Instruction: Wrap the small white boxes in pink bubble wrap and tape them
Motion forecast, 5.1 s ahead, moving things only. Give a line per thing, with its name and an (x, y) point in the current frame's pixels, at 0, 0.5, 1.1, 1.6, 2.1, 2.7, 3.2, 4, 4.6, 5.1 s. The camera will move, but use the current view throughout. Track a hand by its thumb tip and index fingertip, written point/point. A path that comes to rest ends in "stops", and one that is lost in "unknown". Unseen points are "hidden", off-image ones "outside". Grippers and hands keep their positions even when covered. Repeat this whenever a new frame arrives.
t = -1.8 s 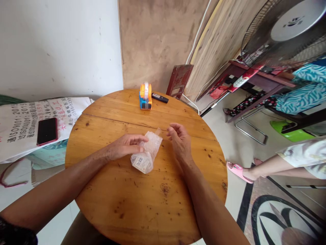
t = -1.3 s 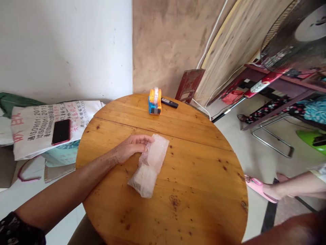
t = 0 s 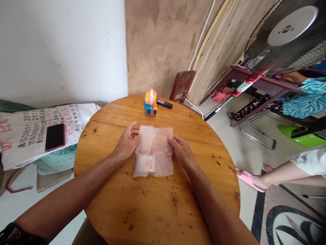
pink bubble wrap sheet: (154, 152) (153, 152) (155, 150) (154, 150) (156, 145) (150, 158) (148, 156) (150, 160) (150, 164) (147, 158)
small white box with red print: (146, 164) (146, 164) (146, 164) (146, 164) (146, 164) (146, 164) (146, 164) (185, 145) (200, 153) (200, 153)
left hand: (142, 136)/(137, 123) (148, 145)/(141, 133) (135, 141)/(136, 127) (137, 144)/(140, 133) (145, 150)/(153, 136) (144, 225)/(161, 216) (149, 174)/(148, 140) (151, 179)/(150, 143) (151, 179)/(151, 153) (151, 177)/(154, 148)
right hand: (169, 136)/(173, 144) (164, 143)/(164, 147) (171, 143)/(172, 144) (174, 144)/(175, 143) (176, 141)/(175, 135) (175, 142)/(175, 134) (175, 143)/(175, 134) (181, 153)/(181, 140) (166, 174)/(159, 168) (152, 158)/(148, 147)

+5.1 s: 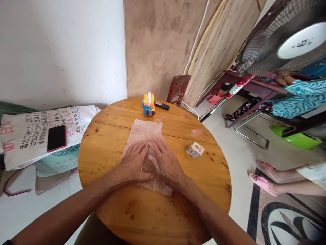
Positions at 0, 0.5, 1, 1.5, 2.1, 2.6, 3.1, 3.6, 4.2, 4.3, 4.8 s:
left hand: (151, 173)/(153, 146) (146, 165)/(147, 145) (148, 156)/(149, 145) (147, 158)/(148, 143) (141, 147)/(143, 142) (141, 147)/(144, 142) (141, 148)/(143, 142) (141, 148)/(143, 142) (140, 148)/(142, 141) (141, 149)/(143, 141) (149, 167)/(153, 150)
right hand: (151, 155)/(147, 145) (157, 148)/(156, 140) (162, 145)/(160, 137) (163, 144)/(161, 138) (165, 143)/(161, 137) (166, 143)/(162, 137) (166, 144)/(162, 137) (166, 144)/(162, 138) (165, 143)/(162, 138) (165, 143)/(162, 138) (179, 142)/(180, 132)

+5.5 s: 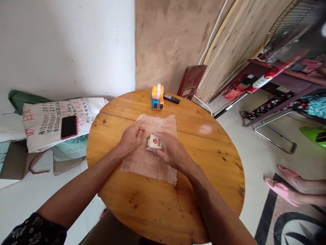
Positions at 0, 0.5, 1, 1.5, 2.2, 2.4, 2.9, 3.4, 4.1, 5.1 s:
pink bubble wrap sheet: (152, 147) (152, 149) (152, 149) (150, 149) (155, 143) (160, 138) (160, 140) (162, 144) (161, 139) (159, 139)
small white box with red print: (154, 142) (153, 145) (153, 145) (153, 145) (155, 146) (155, 145) (157, 149) (158, 151) (154, 150) (153, 149)
left hand: (140, 132)/(144, 121) (139, 133)/(145, 126) (140, 135)/(147, 132) (140, 137)/(146, 132) (146, 155)/(149, 156) (151, 144)/(149, 144) (155, 146)/(149, 147) (155, 148)/(151, 147) (155, 144)/(155, 136) (142, 146)/(134, 140)
right hand: (157, 150)/(152, 134) (156, 153)/(153, 137) (157, 153)/(153, 138) (158, 154)/(153, 136) (167, 136)/(162, 133) (175, 136)/(166, 131) (164, 148)/(163, 147) (165, 149)/(167, 152) (155, 157)/(155, 153) (156, 157)/(150, 151)

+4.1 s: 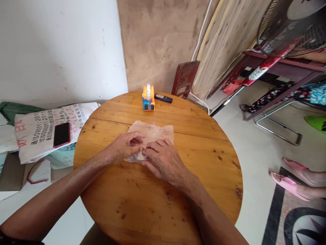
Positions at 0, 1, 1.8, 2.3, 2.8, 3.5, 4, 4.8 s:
pink bubble wrap sheet: (150, 141) (148, 142) (152, 139) (153, 140) (157, 141) (157, 146) (152, 144) (149, 142)
small white box with red print: (143, 154) (142, 152) (144, 153) (144, 153) (147, 156) (150, 156) hidden hidden
left hand: (143, 147)/(144, 138) (131, 150)/(124, 144) (142, 146)/(134, 145) (143, 144)/(136, 146) (143, 157)/(148, 156) (146, 155)/(148, 156) (147, 153)/(147, 156) (145, 153)/(147, 143)
right hand: (144, 160)/(144, 156) (145, 160)/(140, 155) (145, 161)/(140, 151) (145, 161)/(144, 156) (154, 163)/(147, 164) (164, 156)/(173, 146) (153, 149)/(159, 139) (152, 158)/(150, 138)

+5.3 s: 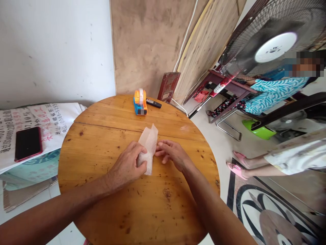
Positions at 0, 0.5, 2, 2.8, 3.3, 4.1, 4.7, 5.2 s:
pink bubble wrap sheet: (148, 150) (148, 148) (147, 147) (145, 162) (143, 168) (147, 154) (144, 153) (147, 152)
small white box with red print: (144, 161) (144, 162) (145, 163) (145, 164) (143, 170) (147, 158) (144, 157) (147, 156)
left hand: (141, 161)/(146, 155) (143, 161)/(148, 154) (143, 160)/(149, 155) (143, 160)/(143, 156) (138, 168)/(144, 157) (146, 150)/(145, 153) (144, 144)/(143, 147) (148, 156)/(150, 146)
right hand: (158, 143)/(158, 144) (147, 136)/(151, 138) (147, 131)/(151, 134) (146, 168)/(141, 165) (145, 174)/(138, 168) (146, 163)/(151, 135) (145, 158)/(151, 134) (157, 157)/(159, 134)

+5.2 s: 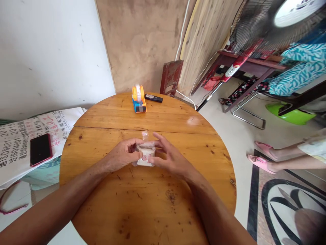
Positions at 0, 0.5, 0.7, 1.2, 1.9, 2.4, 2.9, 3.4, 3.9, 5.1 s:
left hand: (145, 156)/(148, 145) (143, 157)/(146, 139) (144, 157)/(145, 136) (145, 155)/(144, 135) (144, 154)/(144, 137) (144, 149)/(146, 145) (145, 146)/(146, 146) (143, 146)/(145, 145) (142, 146)/(145, 142) (145, 154)/(147, 138)

